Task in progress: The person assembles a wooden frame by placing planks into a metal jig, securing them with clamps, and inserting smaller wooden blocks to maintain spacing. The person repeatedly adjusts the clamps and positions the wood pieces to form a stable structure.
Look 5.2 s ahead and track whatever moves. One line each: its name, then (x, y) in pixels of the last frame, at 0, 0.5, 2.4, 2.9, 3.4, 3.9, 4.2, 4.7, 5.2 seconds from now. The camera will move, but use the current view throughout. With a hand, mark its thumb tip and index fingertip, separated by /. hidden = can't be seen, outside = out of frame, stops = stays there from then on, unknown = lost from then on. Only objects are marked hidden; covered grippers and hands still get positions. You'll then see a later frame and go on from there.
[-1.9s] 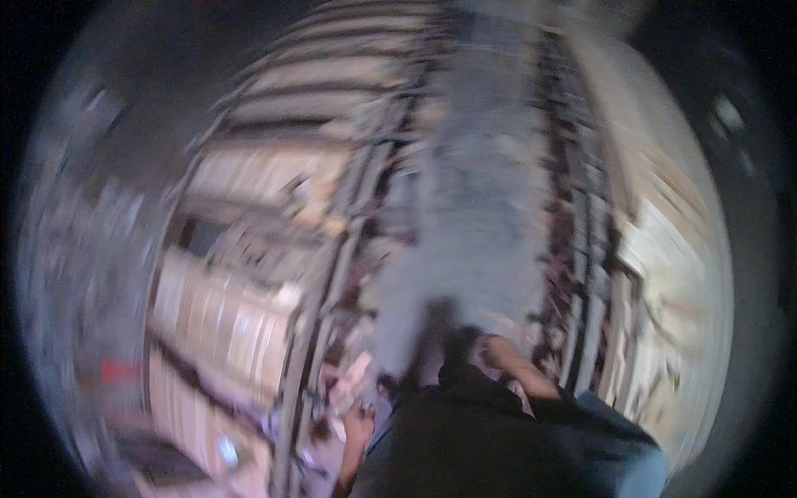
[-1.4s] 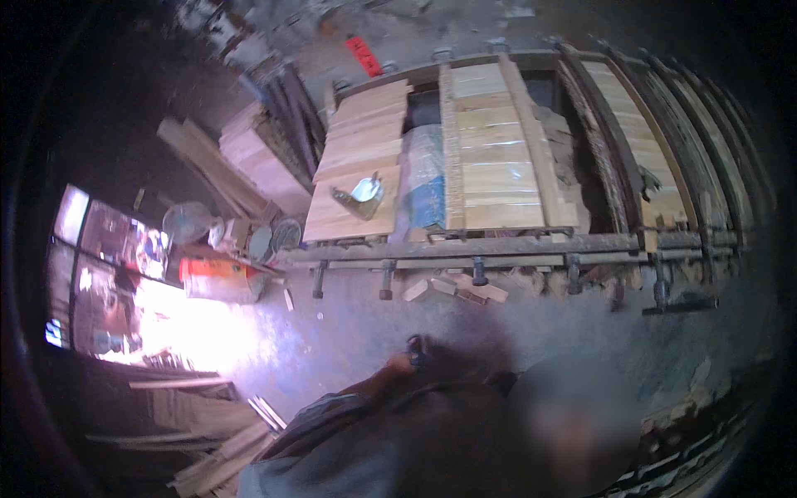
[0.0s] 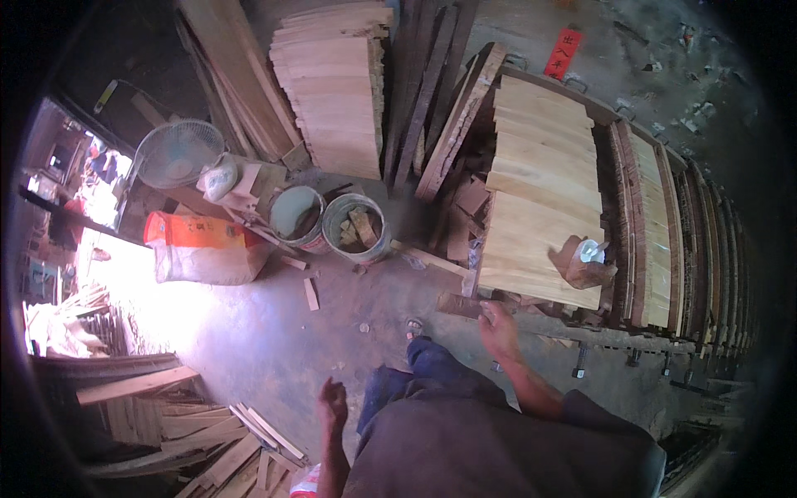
dark square metal tube: hidden hidden hidden hidden (422, 125) (449, 262) (458, 367) (484, 421) (488, 474)
left hand: (342, 387)/(332, 378) (332, 325)/(329, 320) (417, 49)/(417, 52) (450, 86)/(438, 81) (422, 172)/(409, 170) (455, 275)/(461, 278) (512, 336)/(529, 325) (547, 427)/(547, 417) (580, 459)/(575, 453)
right hand: (483, 319)/(484, 305) (487, 315)/(496, 306) (433, 291)/(443, 294) (417, 292)/(427, 294) (390, 306)/(407, 303) (400, 325)/(424, 328) (420, 382)/(436, 379) (470, 419)/(477, 417) (484, 476)/(470, 473)

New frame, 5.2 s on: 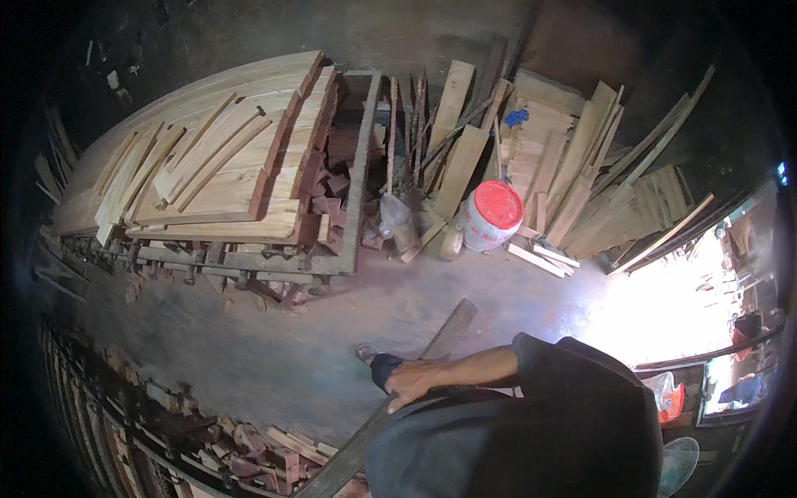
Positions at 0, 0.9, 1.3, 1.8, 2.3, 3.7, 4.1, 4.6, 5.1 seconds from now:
dark square metal tube: (390, 415) (226, 479) (212, 480) (190, 494) outside outside outside (158, 477) (145, 383)
left hand: (284, 451)/(284, 439) (214, 492)/(209, 477) (202, 482)/(199, 473) (184, 492)/(182, 488) outside outside outside (167, 497)/(171, 494) (144, 440)/(148, 433)
right hand: (394, 411)/(400, 393) (275, 322)/(246, 311) (220, 296)/(215, 287) (174, 356)/(163, 344) (165, 444)/(153, 440) (155, 442)/(154, 438) (179, 487)/(171, 485) (144, 392)/(131, 403) (162, 303)/(144, 308)

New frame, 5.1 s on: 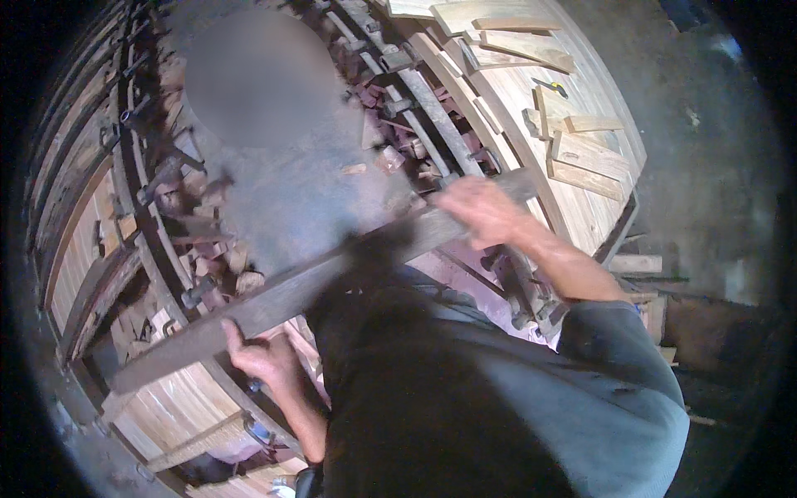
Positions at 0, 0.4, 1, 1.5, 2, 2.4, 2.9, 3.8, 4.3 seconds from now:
dark square metal tube: (330, 274) (341, 254) (334, 264) (328, 259) (366, 293) (395, 324) (350, 325) (274, 320) (191, 319)
left hand: (223, 318)/(228, 298) (336, 258)/(346, 245) (334, 261)/(342, 250) (326, 254)/(329, 240) (349, 303)/(357, 290) (306, 331)/(317, 317) (348, 329)/(349, 320) (260, 321)/(263, 313) (156, 335)/(152, 350)
right hand: (470, 235)/(439, 200) (585, 199)/(575, 173) (562, 209)/(555, 185) (561, 181)/(552, 158) (577, 253)/(572, 228) (531, 303)/(529, 285) (539, 336)/(540, 316) (454, 315)/(445, 299) (371, 263)/(353, 246)

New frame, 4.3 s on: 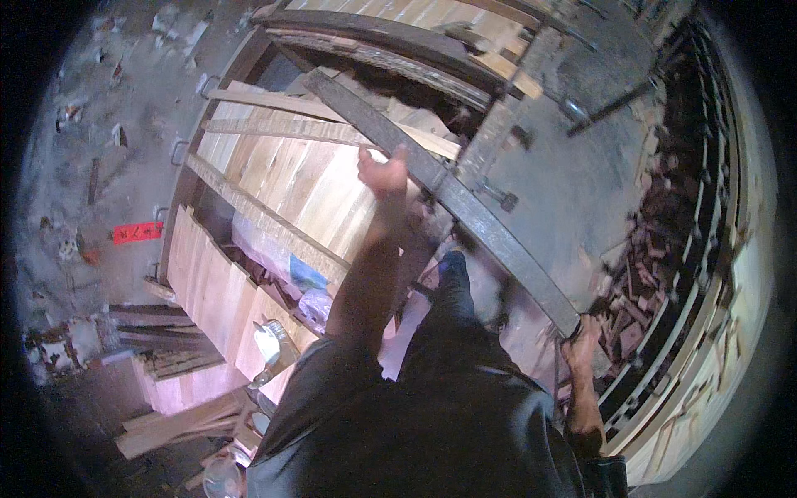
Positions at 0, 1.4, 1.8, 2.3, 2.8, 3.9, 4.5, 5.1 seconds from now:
dark square metal tube: (446, 190) (358, 147) (361, 143) (348, 152) (340, 176) (345, 190) (341, 199) (335, 192)
long pale wooden strip: (324, 113) (290, 94) (292, 90) (287, 89) (291, 97) (282, 99) (266, 98) (276, 94)
left hand: (403, 151)/(370, 147) (333, 118)/(304, 125) (332, 108)/(305, 117) (320, 120)/(290, 130) (307, 148)/(280, 162) (311, 156)/(289, 175) (308, 170)/(287, 185) (302, 166)/(278, 184)
right hand: (572, 339)/(580, 318) (423, 154)/(408, 137) (418, 153)/(418, 136) (411, 155)/(405, 137) (417, 168)/(397, 146) (389, 164)/(374, 140) (363, 154)/(349, 129) (374, 142)/(361, 125)

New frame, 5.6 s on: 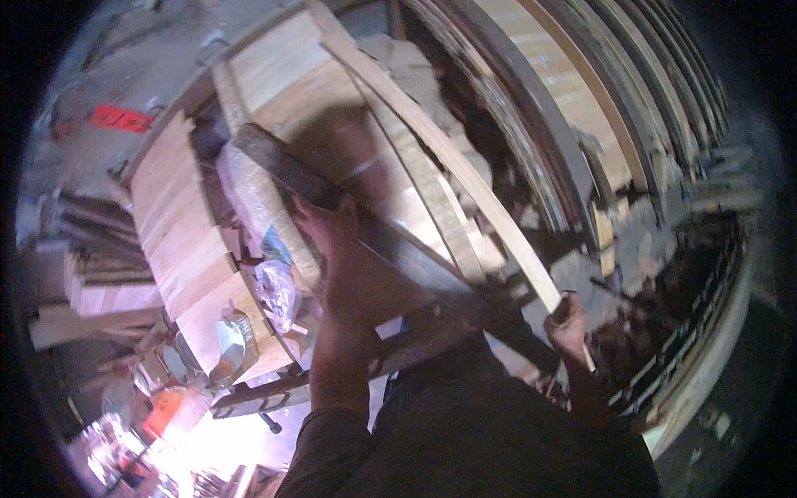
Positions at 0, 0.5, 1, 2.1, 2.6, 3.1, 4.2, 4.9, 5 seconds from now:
dark square metal tube: (398, 251) (458, 296) stops
long pale wooden strip: (468, 177) (518, 327) (580, 347) (569, 336) (441, 261) outside (429, 325) (418, 324) (419, 331)
wooden-handled claw hammer: (593, 171) (593, 171) (593, 171) (593, 171) (593, 163) (620, 178) (545, 291) (545, 291) (555, 285)
left hand: (346, 195)/(294, 191) (409, 145)/(402, 141) (523, 200)/(520, 193) (551, 264)/(549, 257) outside (711, 390)/(641, 393) (454, 323)/(453, 325) (454, 322)/(454, 309) (452, 341)/(452, 326)
right hand: (551, 313)/(559, 297) (587, 451)/(600, 441) (607, 462)/(614, 455) (590, 389)/(600, 376) (595, 173)/(596, 179) (617, 206)/(628, 177) (556, 321)/(563, 308) (553, 326)/(558, 308) (555, 329)/(561, 311)

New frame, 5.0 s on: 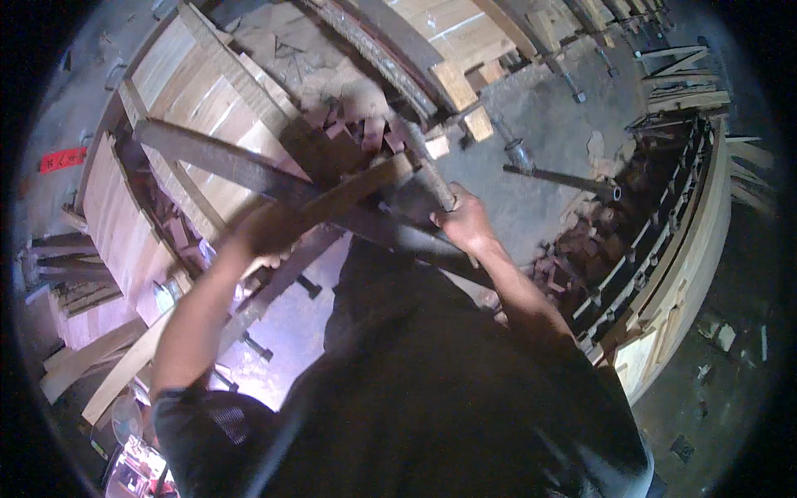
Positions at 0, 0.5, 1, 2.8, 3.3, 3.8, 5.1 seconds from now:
long pale wooden strip: (274, 239) (267, 194) (277, 203) hidden (235, 128) (238, 75) (270, 105)
wooden-handled claw hammer: (428, 171) (471, 69) (466, 60) stops
left hand: (308, 244)/(313, 232) (253, 220)/(260, 193) (285, 223)/(284, 191) unknown
right hand: (431, 217)/(441, 198) (475, 62)/(488, 38) (440, 104)/(458, 98) (427, 222)/(430, 195) (404, 281)/(411, 255) (315, 177)/(326, 160) (449, 265)/(447, 239)

